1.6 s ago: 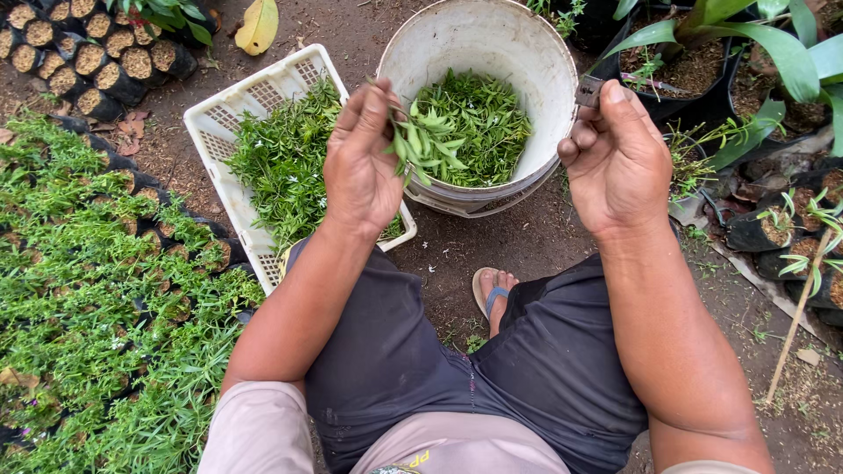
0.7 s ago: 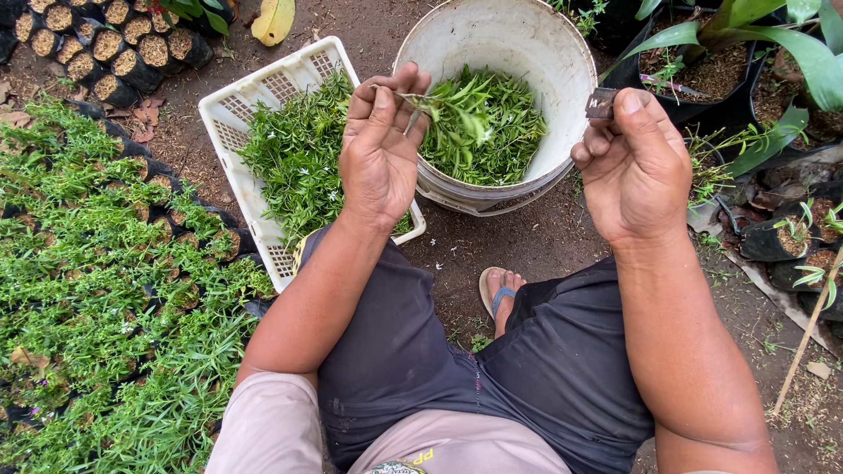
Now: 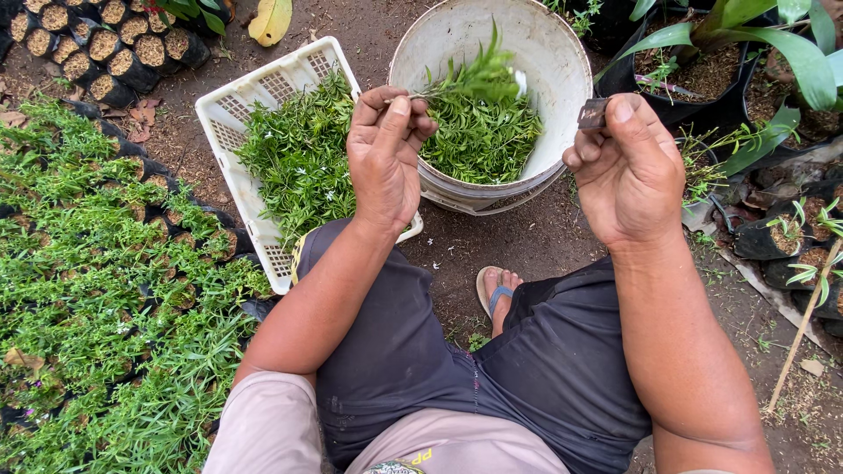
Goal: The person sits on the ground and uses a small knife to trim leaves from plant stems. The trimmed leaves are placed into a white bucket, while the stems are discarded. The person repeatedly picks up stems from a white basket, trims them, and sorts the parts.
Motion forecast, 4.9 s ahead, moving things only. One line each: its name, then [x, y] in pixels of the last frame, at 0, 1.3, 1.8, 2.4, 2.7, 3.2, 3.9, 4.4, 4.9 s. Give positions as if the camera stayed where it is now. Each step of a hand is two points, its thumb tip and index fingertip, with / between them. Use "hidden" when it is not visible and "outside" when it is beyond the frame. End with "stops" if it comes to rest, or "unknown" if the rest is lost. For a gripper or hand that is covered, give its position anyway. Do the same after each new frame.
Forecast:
razor blade: [593, 113] [492, 156] [479, 146] [521, 99] [533, 88] [490, 145] [510, 105] [485, 135] [477, 150]
leafy sprig with white flower: [477, 79] [510, 75] [500, 74] [434, 66] [438, 60] [495, 76] [512, 80] [474, 108] [460, 189]
left hand: [398, 106]/[396, 98] [470, 156]/[480, 158] [467, 156]/[477, 156] [429, 138]/[436, 142] [429, 131]/[436, 133] [461, 149]/[469, 148] [441, 136]/[465, 145] [448, 139]/[450, 126] [455, 149]/[459, 137]
right hand: [626, 107]/[611, 113] [518, 143]/[496, 139] [500, 132]/[486, 134] [533, 87]/[546, 96] [544, 85]/[559, 85] [513, 132]/[507, 135] [535, 98]/[502, 96] [511, 127]/[486, 128] [500, 136]/[493, 142]

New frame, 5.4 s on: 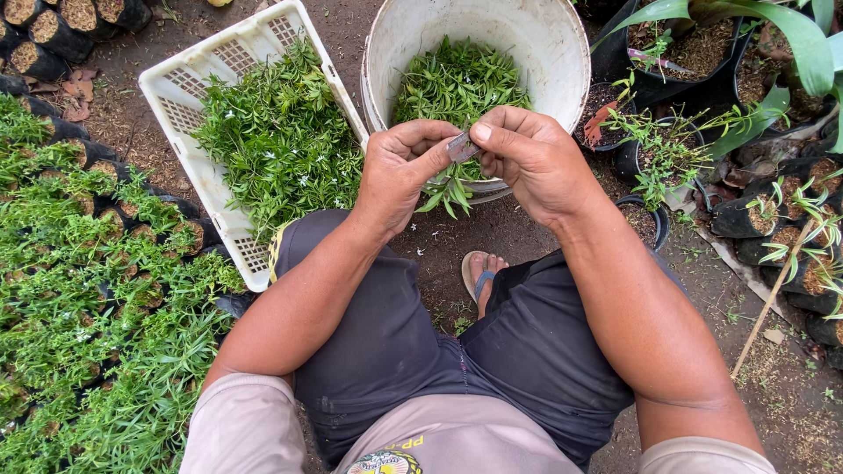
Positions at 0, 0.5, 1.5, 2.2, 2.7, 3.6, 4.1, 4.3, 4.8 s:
razor blade: [462, 147] [579, 55] [518, 73] [501, 102] [479, 133] [524, 138] [465, 168] [466, 170] [560, 82]
leafy sprig with white flower: [449, 187] [469, 147] hidden hidden hidden hidden hidden hidden hidden
green leafy sprig: hidden hidden hidden [257, 124] [397, 134] [451, 198] [447, 205] [447, 206] [439, 209]
left hand: [455, 148]/[459, 134] [450, 124]/[453, 105] [270, 155]/[269, 148] [235, 133]/[242, 127] [353, 123]/[363, 114] [463, 165]/[472, 148] [452, 161]/[461, 147] stops
right hand: [485, 129]/[480, 136] [607, 51]/[591, 59] [542, 75]/[543, 85] [520, 93]/[521, 104] [504, 122]/[486, 119] [551, 131]/[530, 128] [494, 158]/[482, 163] [494, 156]/[482, 161] [583, 79]/[565, 87]

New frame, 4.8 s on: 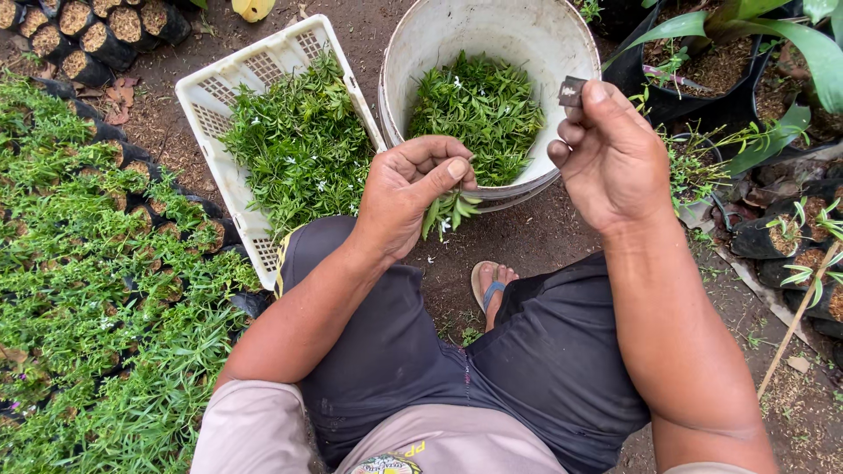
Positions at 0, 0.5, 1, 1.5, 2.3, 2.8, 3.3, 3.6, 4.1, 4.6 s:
razor blade: [572, 91] [590, 87] [560, 73] [522, 95] [437, 239] [458, 184] [447, 181] [522, 113] [541, 102] [514, 97]
small green leafy sprig: hidden hidden hidden [319, 142] [438, 184] [438, 206] [442, 211] [446, 206] hidden hidden
left hand: [459, 163]/[468, 155] [348, 77]/[354, 65] [345, 168]/[345, 148] [323, 133]/[323, 130] [424, 164]/[436, 152] [438, 176]/[443, 163] [440, 182]/[443, 168] [442, 183]/[446, 172] [302, 104]/[306, 70] [262, 109]/[258, 104]
right hand: [594, 89]/[577, 96] [617, 84]/[603, 96] [588, 73]/[577, 96] [543, 87]/[539, 97] [449, 218]/[450, 228] [480, 168]/[471, 171] [471, 168]/[462, 164] [544, 109]/[529, 104] [566, 96]/[554, 98] [536, 95]/[525, 103]

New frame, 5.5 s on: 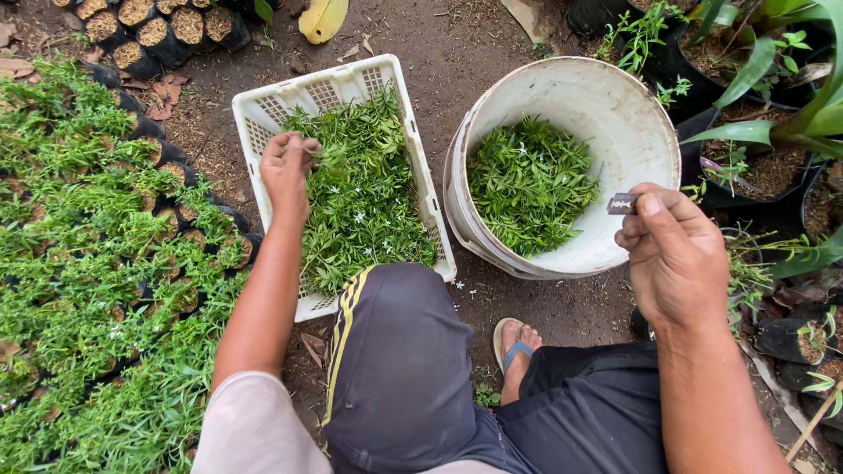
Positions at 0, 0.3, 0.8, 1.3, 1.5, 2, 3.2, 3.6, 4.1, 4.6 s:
razor blade: [623, 204] [624, 212] [596, 270] [602, 277] [715, 216] [722, 230] [652, 197] [633, 209] [584, 254] [593, 283]
green leafy sprig: [331, 161] [371, 186] [551, 286] [570, 303] [573, 302] [554, 176] hidden hidden hidden hidden
thin green leafy sprig: hidden hidden hidden hidden hidden hidden hidden [327, 145] [428, 209] [536, 312]
left hand: [296, 138]/[301, 135] [354, 142]/[354, 134] [575, 255]/[579, 241] [596, 271]/[602, 259] [587, 268]/[594, 256] [522, 151]/[523, 131] [366, 147]/[363, 129] [325, 146]/[331, 136] [443, 172]/[451, 170] [577, 269]/[582, 258]
right hand: [651, 202]/[638, 195] [651, 212]/[642, 205] [632, 267]/[618, 263] [638, 272]/[628, 269] [740, 223]/[724, 223] [764, 238]/[748, 238] [682, 199]/[674, 212] [664, 210]/[658, 216] [618, 251]/[611, 251] [631, 279]/[616, 277]

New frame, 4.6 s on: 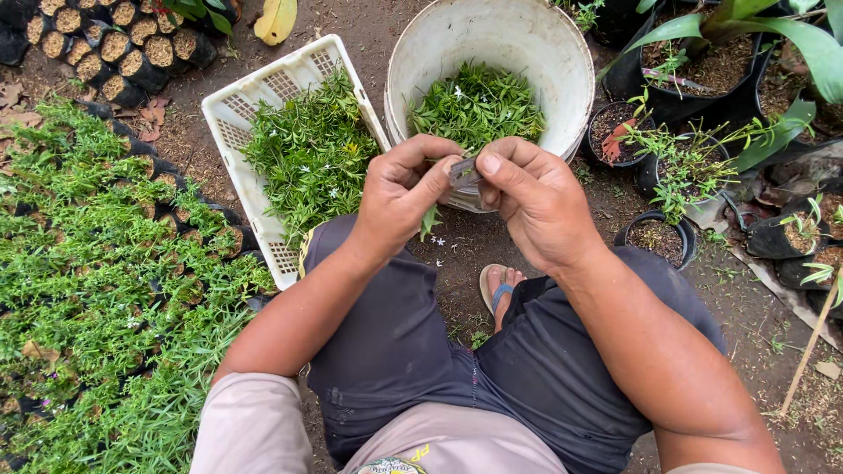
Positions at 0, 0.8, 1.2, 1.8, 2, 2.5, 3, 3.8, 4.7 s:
razor blade: [465, 172] [523, 127] [456, 161] [497, 102] [497, 102] [494, 103] [497, 108] [435, 171] [439, 192]
thin green leafy sprig: [429, 215] [440, 213] [452, 208] hidden hidden hidden hidden hidden hidden
branched leafy sprig: hidden hidden hidden hidden hidden hidden [257, 123] [397, 218] [401, 207]
left hand: [452, 165]/[461, 157] [460, 170]/[463, 155] [462, 159]/[465, 138] [271, 159]/[274, 158] [274, 136]/[274, 133] [282, 121]/[275, 117] [215, 107]/[219, 101] [412, 161]/[417, 153] [394, 145]/[401, 143]
right hand: [494, 159]/[485, 163] [547, 120]/[535, 125] [484, 154]/[476, 147] [513, 93]/[513, 77] [509, 90]/[510, 78] [508, 90]/[504, 88] [514, 98]/[509, 100] [460, 161]/[449, 163] [458, 168]/[441, 167]

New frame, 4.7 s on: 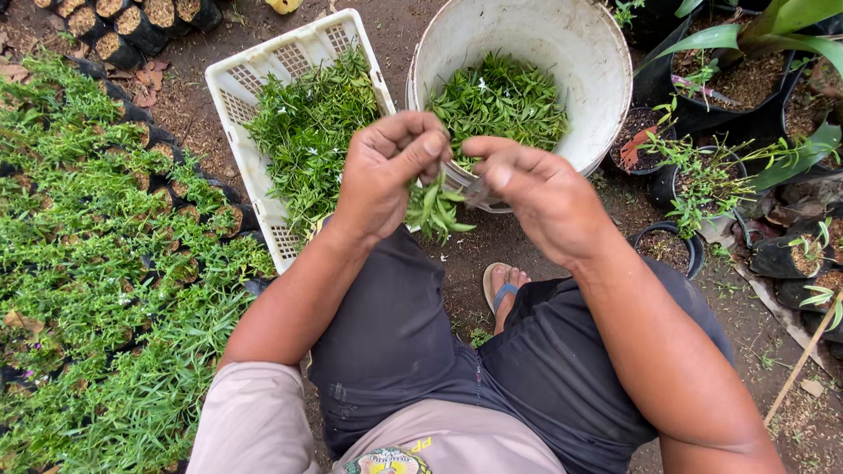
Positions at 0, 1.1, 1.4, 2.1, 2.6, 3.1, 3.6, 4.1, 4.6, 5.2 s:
razor blade: [477, 192] [478, 230] [475, 227] [479, 240] [508, 206] [492, 205] [514, 196] [516, 143] [501, 167] [496, 162]
branched leafy sprig: [435, 204] [468, 181] [469, 170] [466, 187] [465, 186] [481, 185] [472, 178] [463, 192] [470, 199] [479, 196]
left hand: [435, 138]/[441, 136] [438, 81]/[468, 85] [460, 118]/[475, 112] [452, 125]/[458, 121] [463, 136]/[460, 126] [475, 161]/[483, 151] [468, 157]/[472, 150] [458, 153]/[468, 148] [468, 161]/[478, 154] [481, 164]/[487, 154]
right hand: [501, 169]/[481, 166] [486, 224]/[495, 217] [484, 217]/[491, 212] [492, 224]/[492, 225] [523, 188]/[521, 191] [507, 188]/[505, 190] [528, 179]/[524, 183] [539, 133]/[525, 130] [518, 150]/[497, 148] [516, 149]/[502, 154]

